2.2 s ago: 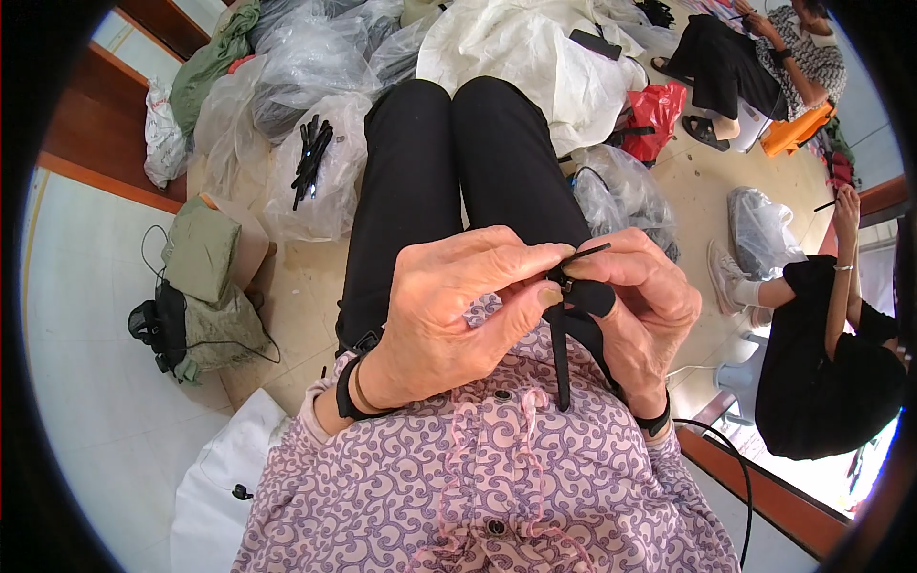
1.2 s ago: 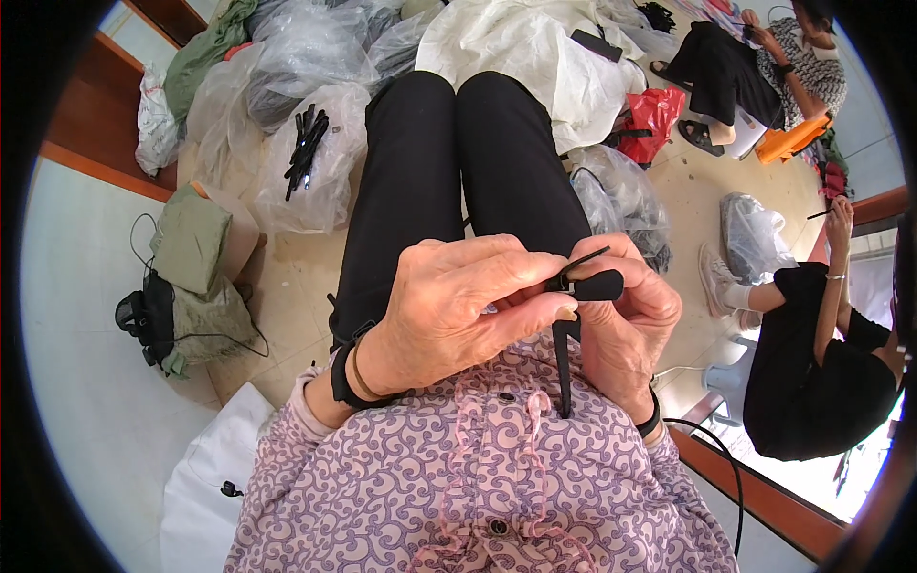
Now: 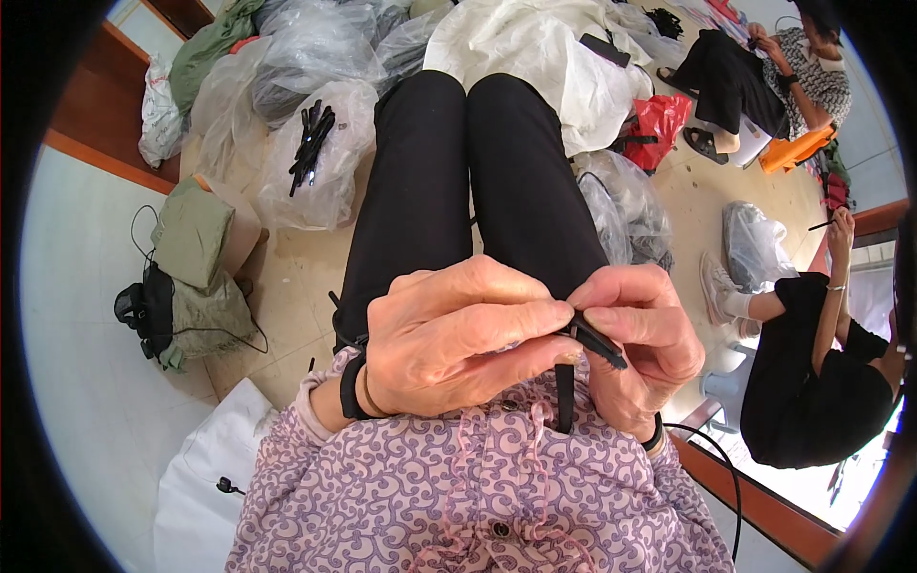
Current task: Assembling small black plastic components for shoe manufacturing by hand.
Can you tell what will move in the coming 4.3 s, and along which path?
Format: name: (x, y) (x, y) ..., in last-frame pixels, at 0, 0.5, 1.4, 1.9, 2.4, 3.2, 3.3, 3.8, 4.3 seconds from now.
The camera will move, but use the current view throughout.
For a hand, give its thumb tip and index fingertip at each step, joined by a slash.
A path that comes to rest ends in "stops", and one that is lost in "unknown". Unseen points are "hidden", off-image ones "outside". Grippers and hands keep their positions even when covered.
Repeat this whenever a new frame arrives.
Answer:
black shoe strap with metal buckle: (576, 328) (567, 345) (549, 359) (541, 347) (538, 333) (540, 330) (537, 329) (530, 331) (535, 304)
left hand: (561, 345)/(559, 305) (554, 365)/(552, 317) (521, 365)/(528, 334) (520, 360)/(518, 325) (513, 341)/(511, 307) (511, 342)/(511, 301) (507, 342)/(506, 301) (500, 335)/(498, 299) (512, 313)/(507, 275)
right hand: (585, 325)/(592, 314) (570, 335)/(590, 333) (551, 387)/(573, 360) (543, 381)/(562, 345) (541, 365)/(557, 336) (538, 340)/(550, 324) (536, 339)/(545, 326) (533, 361)/(543, 336) (533, 316)/(552, 280)

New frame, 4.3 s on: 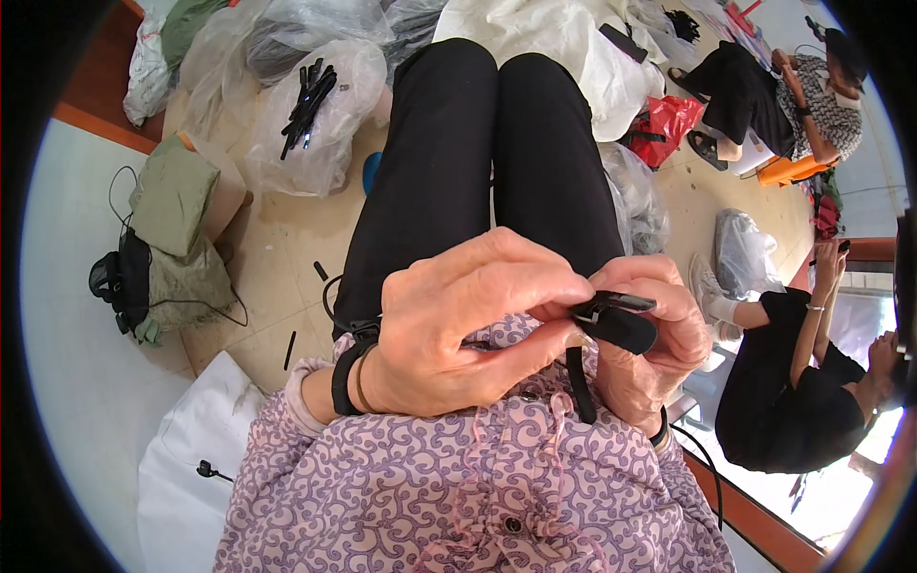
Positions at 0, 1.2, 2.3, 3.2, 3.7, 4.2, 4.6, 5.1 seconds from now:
black shoe strap with metal buckle: (592, 315) (601, 314) (662, 301) (664, 302) (652, 307) (643, 310) (644, 311) (629, 308)
left hand: (564, 321)/(576, 286) (581, 316)/(596, 280) (661, 241)/(656, 241) (650, 285)/(663, 262) (629, 298)/(648, 275) (607, 298)/(640, 282) (618, 317)/(638, 289) (627, 279)/(630, 263)
right hand: (584, 325)/(608, 291) (597, 328)/(615, 298) (678, 318)/(678, 280) (673, 313)/(678, 285) (665, 317)/(670, 287) (655, 317)/(659, 292) (650, 317)/(654, 293) (636, 314)/(647, 288)

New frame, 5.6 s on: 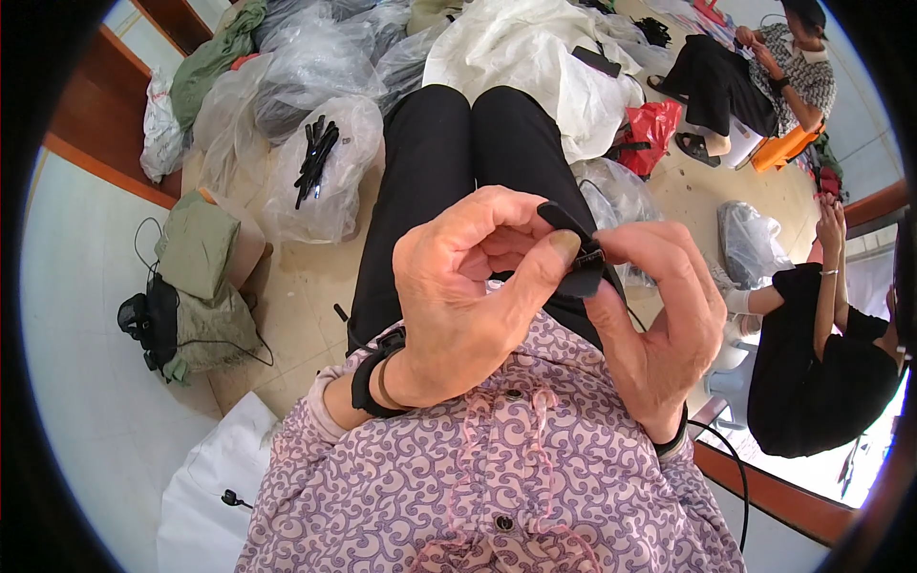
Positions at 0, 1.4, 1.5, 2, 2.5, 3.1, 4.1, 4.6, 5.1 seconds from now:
black shoe strap with metal buckle: (587, 258) (601, 259) (600, 260) (596, 262) (593, 259) (592, 259) (591, 278) (586, 283) (559, 275)
left hand: (563, 244)/(553, 218) (547, 258)/(558, 242) (548, 260)/(559, 244) (544, 260)/(559, 244) (549, 265)/(553, 240) (562, 278)/(568, 231) (555, 274)/(571, 261) (547, 277)/(561, 253) (518, 268)/(537, 247)
right hand: (584, 286)/(613, 235) (606, 279)/(626, 236) (607, 277)/(624, 236) (604, 271)/(618, 239) (588, 275)/(611, 241) (585, 272)/(597, 242) (576, 289)/(594, 239) (577, 291)/(602, 238) (549, 283)/(565, 256)

